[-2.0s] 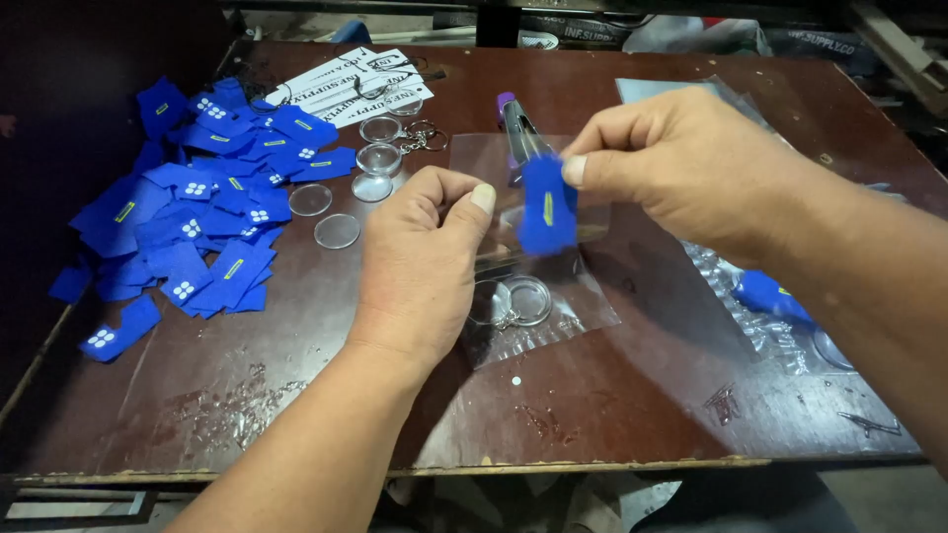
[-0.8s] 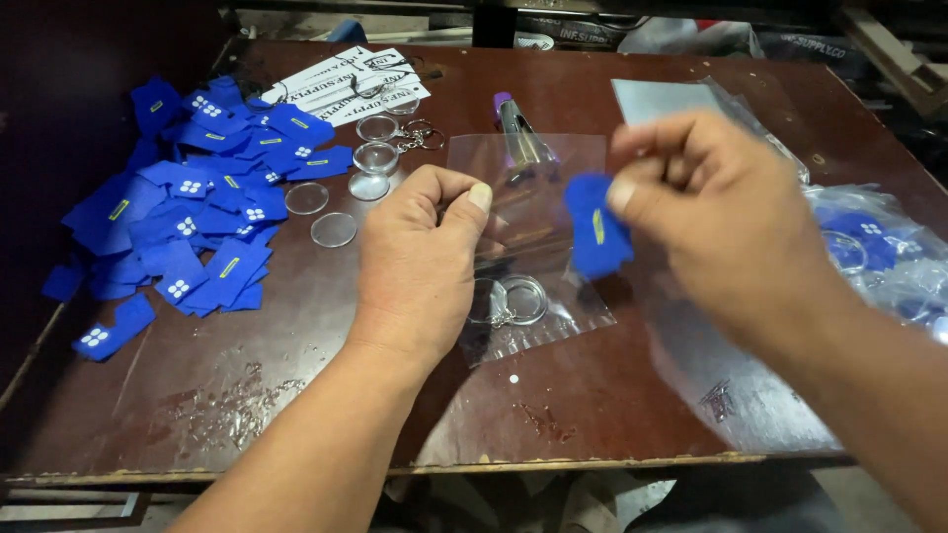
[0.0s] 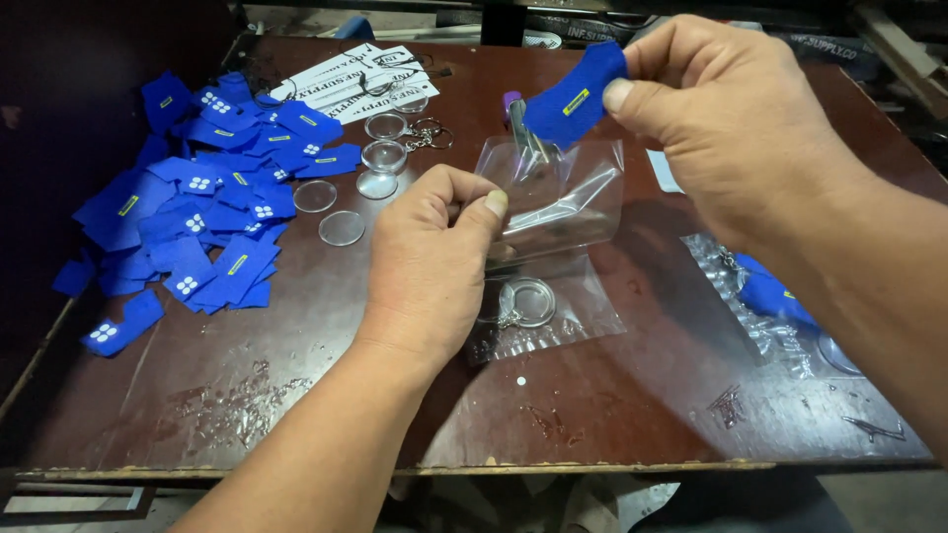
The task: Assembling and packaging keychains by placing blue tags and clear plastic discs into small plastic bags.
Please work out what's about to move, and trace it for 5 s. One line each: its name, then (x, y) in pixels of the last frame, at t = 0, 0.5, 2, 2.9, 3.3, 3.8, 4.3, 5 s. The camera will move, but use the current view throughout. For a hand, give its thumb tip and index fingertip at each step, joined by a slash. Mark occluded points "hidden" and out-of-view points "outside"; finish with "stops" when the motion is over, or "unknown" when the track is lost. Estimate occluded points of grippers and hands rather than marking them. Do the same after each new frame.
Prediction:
clear plastic bag with keychain: (548, 249) (548, 251) (530, 242) (528, 245) (537, 249) (552, 248) stops
blue fabric tag with yellow label: (575, 99) (566, 162) (542, 245) (574, 176) (631, 110) (616, 94) (588, 99) (599, 94)
left hand: (499, 200)/(503, 211) (499, 196)/(503, 211) (479, 185)/(487, 204) (472, 186)/(481, 205) (482, 191)/(489, 207) (505, 194)/(512, 211) stops
right hand: (604, 97)/(607, 90) (586, 141)/(567, 140) (621, 72)/(589, 107) (584, 179)/(585, 177) (613, 135)/(616, 126) (652, 90)/(615, 68) (627, 82)/(592, 54) (635, 72)/(613, 68)

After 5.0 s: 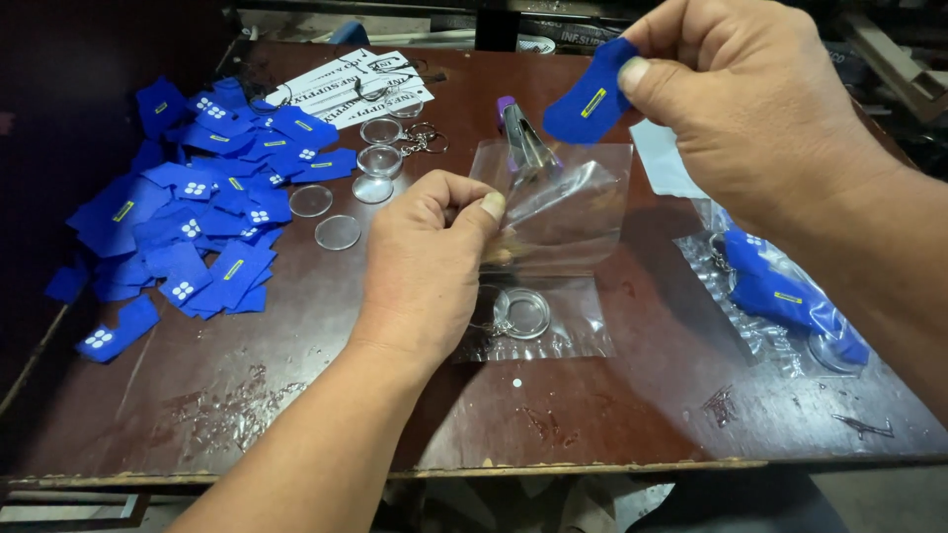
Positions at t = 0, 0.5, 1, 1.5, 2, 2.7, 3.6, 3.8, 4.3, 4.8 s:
blue fabric tag with yellow label: (591, 99) (584, 108) (585, 99) (580, 165) (582, 190) (596, 203) (603, 106) (601, 94) (590, 112) (583, 99)
right hand: (626, 77)/(604, 73) (612, 81)/(598, 80) (616, 74)/(608, 77) (596, 121)/(573, 135) (594, 144)/(570, 151) (588, 159)/(568, 159) (638, 58)/(627, 53) (641, 59)/(630, 49) (626, 82)/(627, 78) (626, 71)/(625, 69)

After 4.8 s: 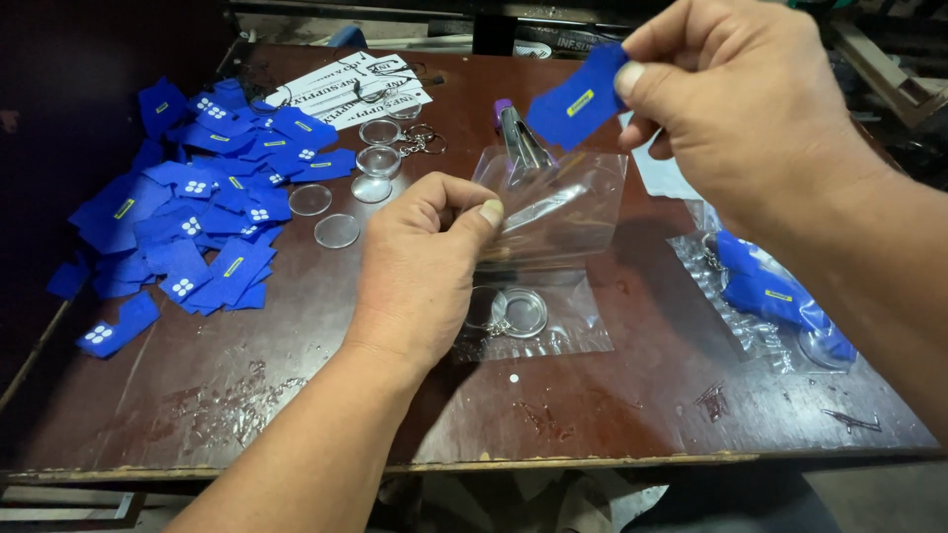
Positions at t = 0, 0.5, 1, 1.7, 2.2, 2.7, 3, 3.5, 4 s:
blue fabric tag with yellow label: (578, 101) (572, 134) (571, 181) (571, 94) (556, 160) (579, 109) (575, 95) (569, 146) (568, 102)
right hand: (619, 74)/(618, 71) (609, 111)/(597, 107) (595, 157)/(564, 157) (610, 72)/(607, 55) (593, 129)/(577, 130) (619, 82)/(609, 69) (618, 68)/(605, 57) (606, 114)/(589, 106) (614, 70)/(599, 60)

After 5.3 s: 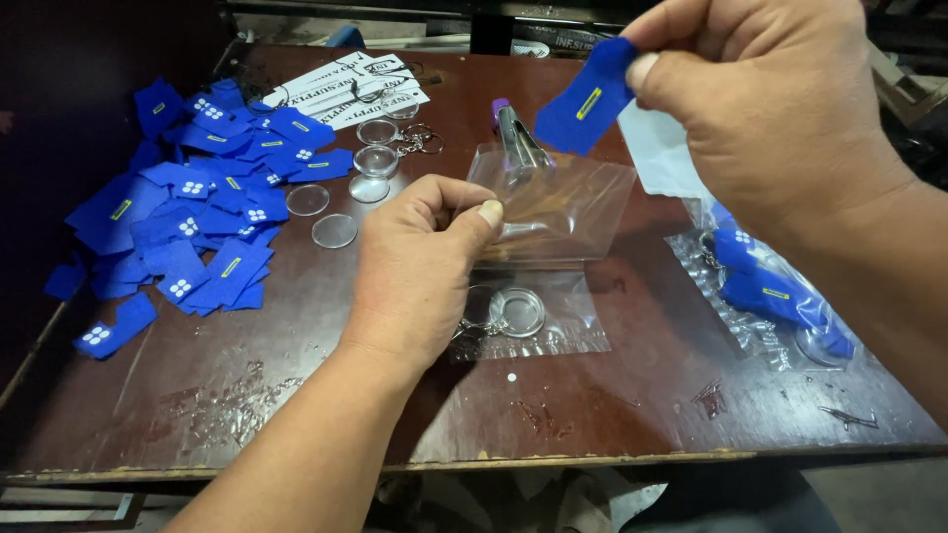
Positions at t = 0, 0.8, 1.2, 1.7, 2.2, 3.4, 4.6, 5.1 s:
clear plastic bag with keychain: (542, 256) (540, 262) (535, 259) (535, 255) (534, 255) (534, 261) (531, 205) (496, 223)
blue fabric tag with yellow label: (587, 101) (583, 143) (593, 128) (587, 85) (575, 142) (557, 181) (599, 321) (578, 334)
left hand: (494, 210)/(497, 214) (491, 210)/(496, 214) (489, 202)/(493, 216) (489, 201)/(497, 223) (488, 201)/(500, 215) (490, 204)/(499, 213) (474, 147)/(483, 154) (454, 180)/(451, 180)
right hand: (630, 69)/(623, 54) (615, 113)/(599, 109) (614, 110)/(588, 89) (617, 77)/(610, 70) (603, 116)/(585, 125) (581, 151)/(555, 161) (597, 91)/(575, 94) (577, 316)/(571, 302)

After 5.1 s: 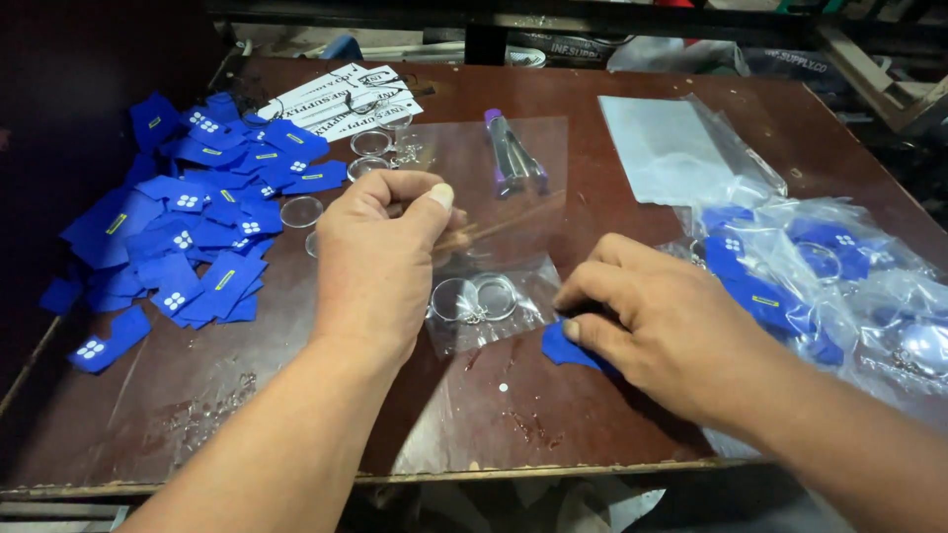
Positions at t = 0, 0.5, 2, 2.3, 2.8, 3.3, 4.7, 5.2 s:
clear plastic bag with keychain: (489, 234) (489, 237) (497, 243) (499, 244) (501, 245) stops
blue fabric tag with yellow label: (570, 343) (572, 341) (573, 85) (553, 84) (540, 136) (538, 134) (538, 133) (528, 138)
left hand: (447, 192)/(444, 192) (433, 183)/(442, 189) (461, 206)/(453, 204) (461, 208)/(453, 206) (463, 206)/(454, 204) (459, 209)/(456, 205) (459, 208)/(458, 202) (462, 209)/(464, 203)
right hand: (570, 325)/(564, 311) (588, 320)/(588, 306) (593, 72)/(599, 60) (582, 75)/(570, 57) (556, 112)/(547, 111) (557, 98)/(525, 99) (564, 86)/(522, 106) (557, 96)/(518, 104)

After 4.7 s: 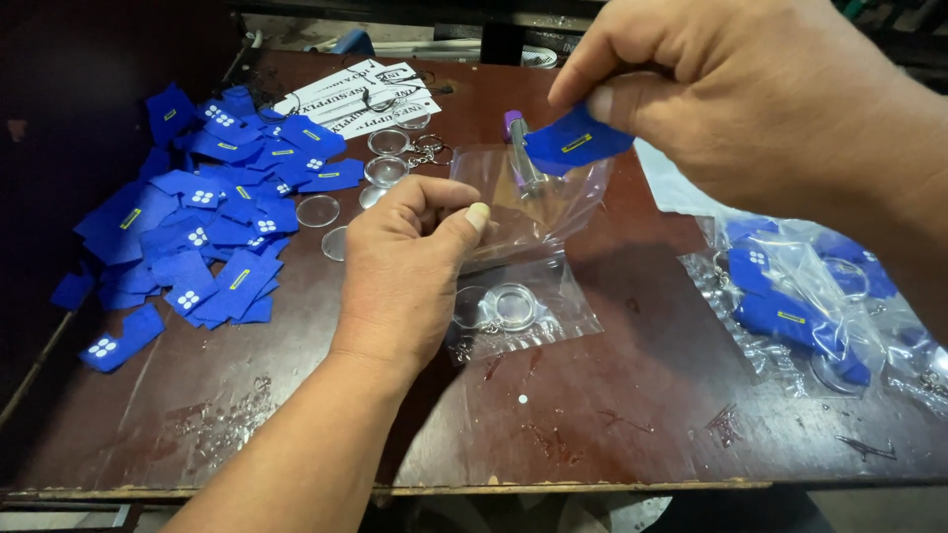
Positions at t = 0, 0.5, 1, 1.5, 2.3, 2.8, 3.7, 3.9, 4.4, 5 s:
clear plastic bag with keychain: (524, 252) (527, 255) (527, 252) (519, 252) (553, 178) (551, 195) (516, 256) (488, 265) (520, 208) (559, 204)
blue fabric tag with yellow label: (576, 142) (563, 146) (549, 182) (525, 199) (596, 130) (557, 243) (529, 291) (516, 274) (540, 279) (555, 280)
left hand: (479, 213)/(479, 207) (483, 214)/(485, 208) (482, 211)/(483, 203) (472, 205)/(475, 207) (435, 97)/(438, 94) (535, 254)/(506, 214) (480, 219)/(496, 237) (459, 212)/(462, 210) (450, 198)/(446, 187) (225, 267)/(217, 256)
right hand: (598, 92)/(553, 111) (589, 102)/(548, 109) (559, 146)/(516, 139) (550, 141)/(513, 132) (598, 75)/(604, 105) (592, 113)/(594, 125) (382, 120)/(348, 111) (365, 107)/(314, 65) (562, 215)/(561, 219) (598, 220)/(584, 224)

